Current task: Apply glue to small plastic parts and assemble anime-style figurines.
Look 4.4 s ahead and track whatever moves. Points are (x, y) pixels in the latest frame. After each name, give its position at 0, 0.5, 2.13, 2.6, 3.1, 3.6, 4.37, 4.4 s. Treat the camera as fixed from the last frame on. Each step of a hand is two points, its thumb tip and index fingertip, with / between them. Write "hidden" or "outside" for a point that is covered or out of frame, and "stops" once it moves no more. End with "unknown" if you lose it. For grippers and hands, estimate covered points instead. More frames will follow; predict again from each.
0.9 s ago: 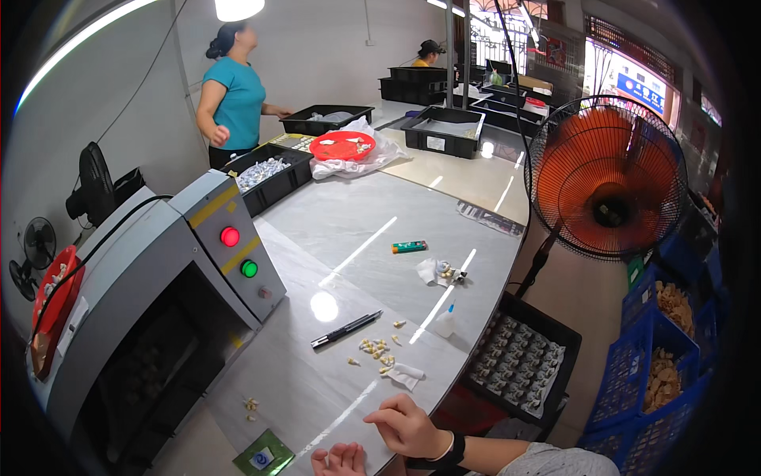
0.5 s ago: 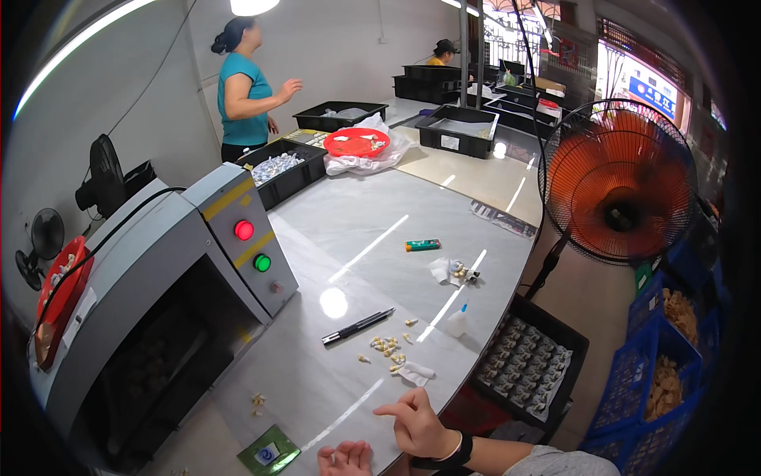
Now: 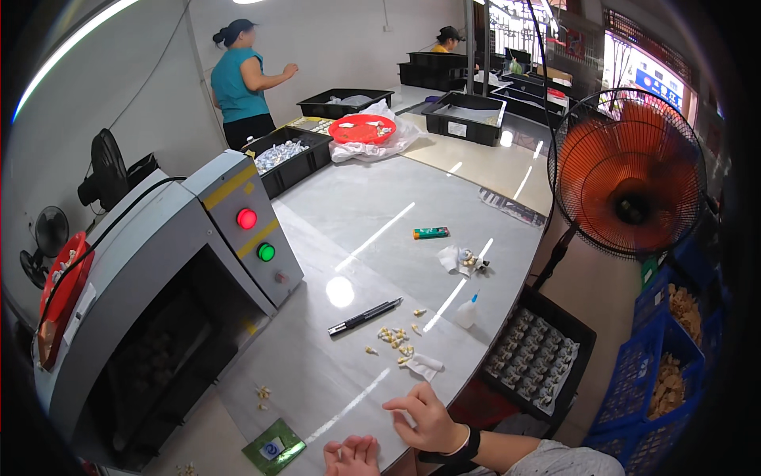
left hand: (331, 469)/(336, 447) (330, 468)/(335, 446) (328, 467)/(335, 447) (329, 468)/(335, 447) (329, 467)/(334, 447) (328, 468)/(333, 447) (326, 453)/(334, 438) (326, 452)/(334, 438)

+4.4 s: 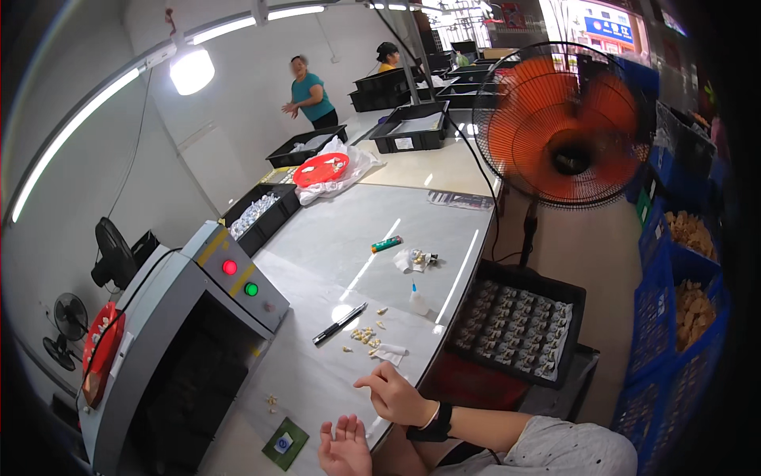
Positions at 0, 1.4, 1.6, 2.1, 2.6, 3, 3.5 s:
left hand: (325, 441)/(329, 427) (324, 446)/(330, 431) (321, 445)/(326, 428) (319, 444)/(327, 429) (319, 449)/(330, 430) (321, 452)/(329, 431) (356, 415)/(368, 406)
right hand: (373, 393)/(358, 385) (363, 396)/(354, 383) (359, 394)/(353, 381) (358, 397)/(351, 386) (359, 410)/(352, 397) (353, 418)/(353, 415) (394, 442)/(400, 437)

